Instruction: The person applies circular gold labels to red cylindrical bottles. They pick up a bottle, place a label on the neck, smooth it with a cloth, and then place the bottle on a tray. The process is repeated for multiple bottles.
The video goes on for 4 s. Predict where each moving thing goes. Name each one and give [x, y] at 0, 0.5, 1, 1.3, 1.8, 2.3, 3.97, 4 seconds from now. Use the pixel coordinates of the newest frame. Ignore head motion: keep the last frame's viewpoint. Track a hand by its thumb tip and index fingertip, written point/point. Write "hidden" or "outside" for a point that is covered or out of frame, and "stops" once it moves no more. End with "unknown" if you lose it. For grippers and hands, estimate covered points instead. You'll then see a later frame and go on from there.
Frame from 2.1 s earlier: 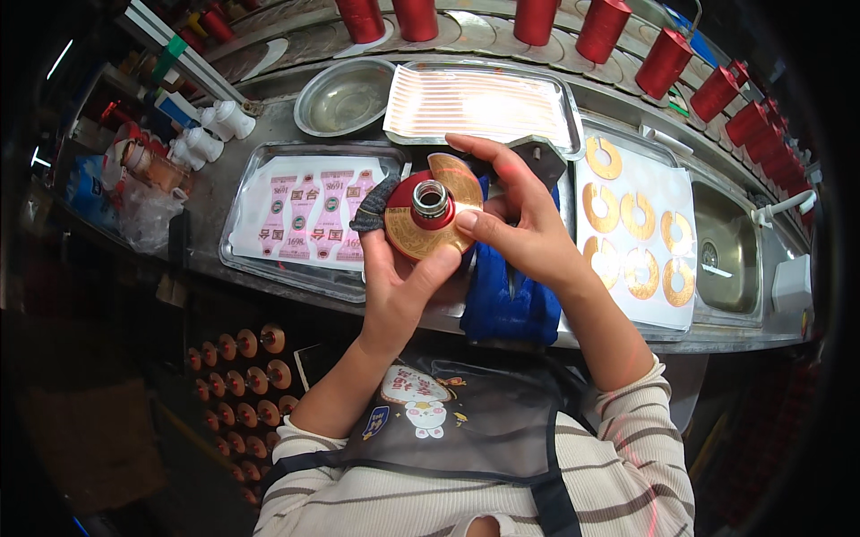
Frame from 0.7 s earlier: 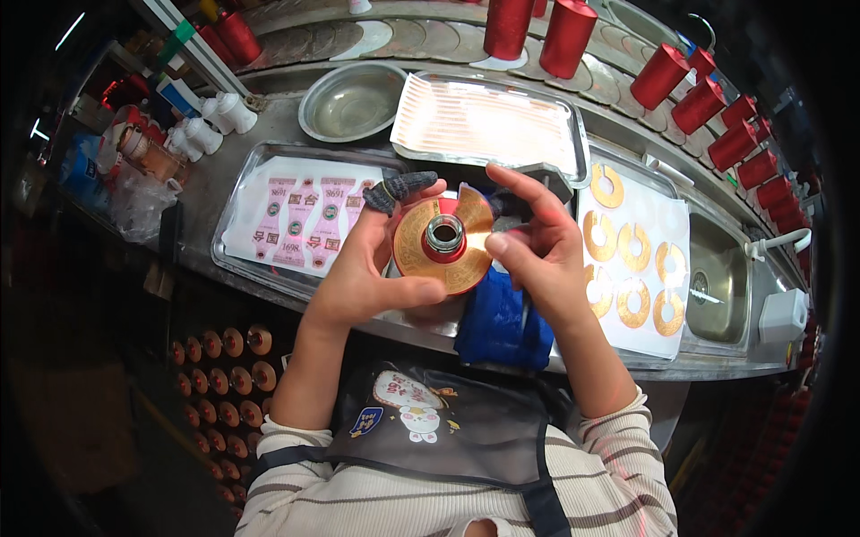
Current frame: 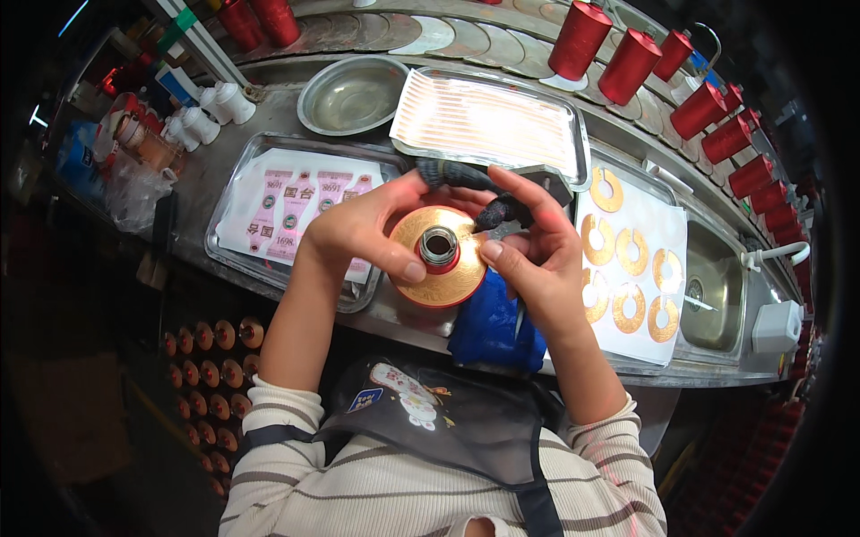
dark blue scraper: hidden hidden hidden [491, 308] [498, 299] hidden [523, 278] [518, 289]
left hand: [429, 276]/[474, 179] [439, 283]/[444, 216] [435, 287]/[443, 222] [417, 283]/[436, 216] [420, 287]/[431, 216] [421, 290]/[430, 214] [430, 297]/[426, 209] [429, 299]/[425, 210]
right hand: [487, 250]/[494, 176] [469, 262]/[468, 212] [468, 256]/[462, 224] [441, 282]/[459, 227] [448, 281]/[459, 227] [454, 256]/[457, 226] [526, 249]/[529, 221] [514, 276]/[528, 232]

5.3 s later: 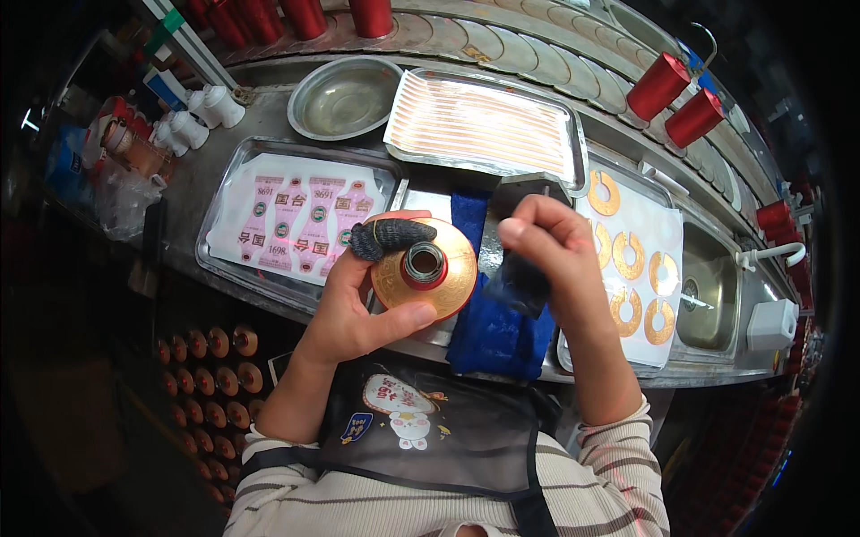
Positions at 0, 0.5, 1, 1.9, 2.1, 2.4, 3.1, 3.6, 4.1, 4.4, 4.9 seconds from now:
red cylindrical bottle: [423, 268] [421, 270] [423, 270] [425, 275] [430, 264] [436, 256] [442, 255] [435, 249] [448, 251] [451, 251] [456, 254]
gold ring label: [427, 293] [425, 294] [426, 294] [430, 289] [442, 276] [443, 267] [439, 262] [441, 261] [454, 261] stops
dark blue scraper: [519, 285] [500, 312] [522, 272] [480, 290] [455, 309] [440, 300] [445, 281] [492, 279] [483, 283] [486, 285] [491, 292]
left hand: [428, 313]/[422, 226] [428, 311]/[421, 219] [429, 315]/[422, 220] [451, 325]/[432, 229] [457, 315]/[430, 222] [465, 301]/[428, 216] [487, 281]/[420, 220] [479, 293]/[398, 195] [478, 292]/[408, 205] [493, 297]/[402, 213] [494, 309]/[433, 207]
right hand: [490, 234]/[502, 233] [453, 251]/[462, 236] [516, 214]/[504, 220] [500, 312]/[478, 302] [480, 328]/[460, 323] [462, 323]/[444, 318] [469, 305]/[448, 299] [479, 297]/[490, 280] [465, 304]/[480, 284] [469, 297]/[478, 281] [474, 302]/[485, 287]

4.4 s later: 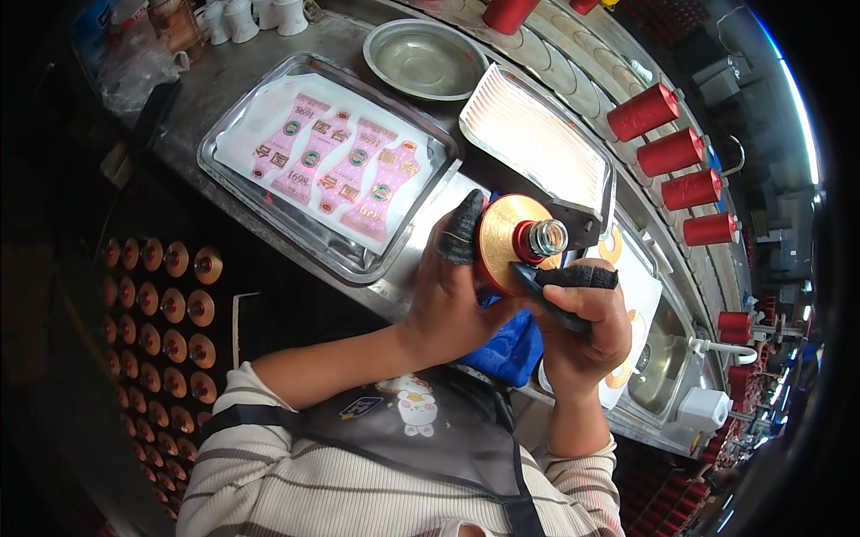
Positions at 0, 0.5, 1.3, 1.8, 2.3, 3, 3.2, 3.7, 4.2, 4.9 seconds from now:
red cylindrical bottle: [501, 248] [505, 252] [509, 245] [498, 252] [489, 243] [484, 241] [483, 244] [479, 232] [477, 240] [480, 230]
gold ring label: [503, 252] [505, 255] [505, 242] [495, 264] [481, 260] [476, 260] [477, 265] [482, 251] [479, 262] [482, 244]
dark blue scraper: [546, 294] [545, 301] [530, 300] [489, 328] [568, 266] [581, 283] [567, 271] [565, 225] [542, 160] [566, 218]
left hand: [517, 303]/[473, 195] [519, 314]/[501, 201] [509, 290]/[497, 206] [505, 285]/[497, 210] [493, 290]/[489, 206] [468, 310]/[479, 191] [486, 299]/[484, 209] [477, 295]/[494, 196] [466, 302]/[486, 195] [473, 280]/[483, 196]
right hand: [518, 298]/[547, 288] [518, 304]/[548, 296] [519, 305]/[532, 287] [492, 339]/[509, 326] [563, 250]/[580, 243] [557, 267]/[576, 258] [551, 258]/[570, 247] [551, 199]/[565, 191] [519, 170]/[528, 153] [548, 217]/[562, 203]

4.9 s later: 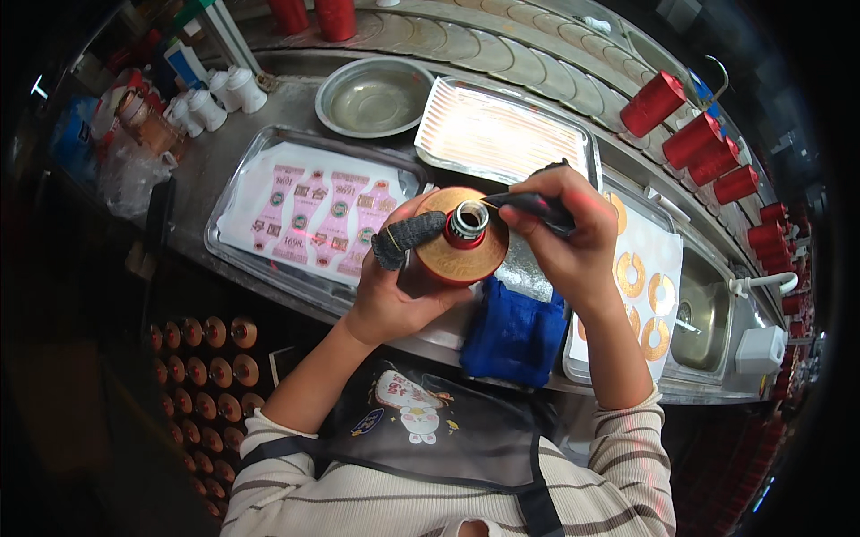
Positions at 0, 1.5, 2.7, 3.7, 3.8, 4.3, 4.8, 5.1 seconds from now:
red cylindrical bottle: [454, 246] [524, 299] [540, 297] [543, 303] [542, 303] [536, 297] [531, 289] [538, 299]
gold ring label: [460, 258] [549, 223] [556, 228] hidden hidden [556, 224] hidden hidden
dark blue scraper: [529, 209] [569, 342] hidden hidden hidden hidden hidden [590, 359]
pink printed label: [368, 230] [368, 230] [368, 230] [371, 224] [371, 218] [373, 223] [554, 343] [563, 312]
left hand: [465, 293]/[444, 214] [559, 292]/[512, 210] [486, 257]/[458, 229] [382, 182]/[385, 164] [383, 177]/[386, 162] [372, 188]/[373, 170] [530, 316]/[561, 275] [566, 247]/[576, 223]
right hand: [512, 214]/[519, 197] [537, 367]/[569, 293] [560, 341]/[564, 290] [563, 344]/[561, 296] [562, 344]/[561, 296] [553, 347]/[569, 291] [540, 340]/[562, 280] [553, 340]/[583, 290]

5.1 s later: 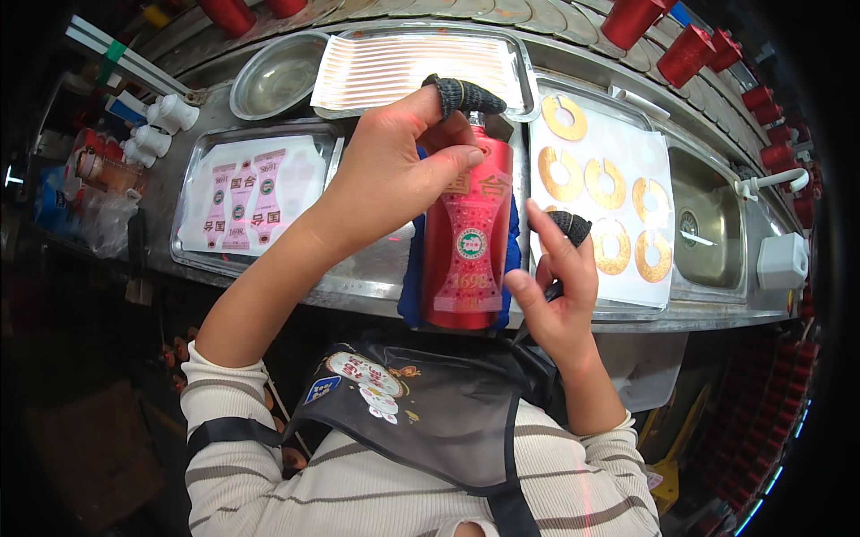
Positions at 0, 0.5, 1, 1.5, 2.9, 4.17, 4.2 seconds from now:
left hand: [473, 158]/[479, 126] [472, 290]/[461, 191] [470, 313]/[458, 208] [465, 311]/[450, 204] [463, 325]/[462, 215] [467, 298]/[451, 192] [466, 297]/[451, 192]
right hand: [500, 274]/[524, 208] [482, 282]/[484, 215] [484, 283]/[495, 202] [479, 284]/[493, 198] [473, 291]/[486, 198] [493, 275]/[516, 193] [492, 277]/[512, 195]

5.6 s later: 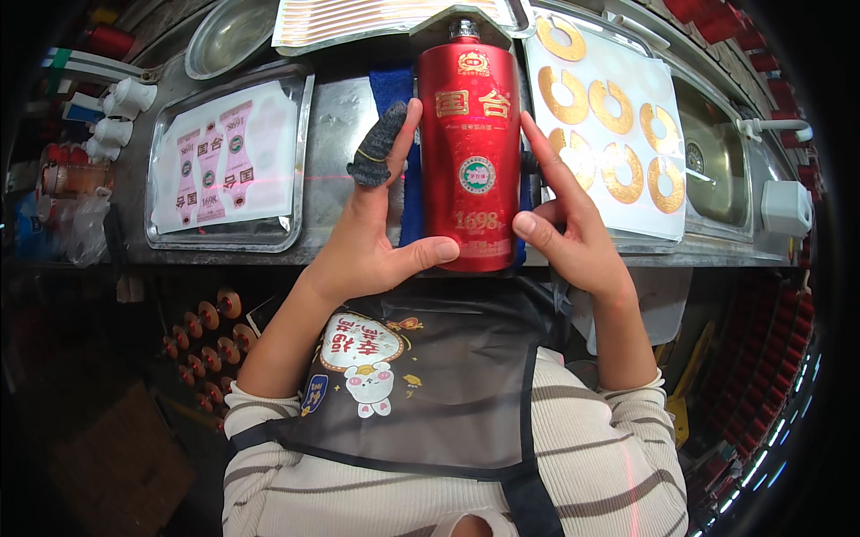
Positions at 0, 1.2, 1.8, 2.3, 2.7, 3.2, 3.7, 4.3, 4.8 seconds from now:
dark blue scraper: [532, 181] [562, 248] [511, 228] [500, 123] [478, 72] [491, 133] [544, 238] [503, 225] [421, 306]
left hand: [460, 259]/[412, 109] [478, 253]/[437, 110] [482, 260]/[431, 121] [489, 258]/[419, 116] [480, 255]/[411, 115] [439, 251]/[381, 143] [459, 241]/[416, 161] [452, 272]/[429, 230] [436, 276]/[393, 200]
right hand: [505, 227]/[526, 120] [522, 170]/[541, 87] [513, 228]/[518, 184] [510, 110]/[508, 70] [512, 87]/[495, 64] [505, 164]/[496, 148] [527, 231]/[551, 223] [507, 241]/[498, 221] [460, 290]/[434, 277]

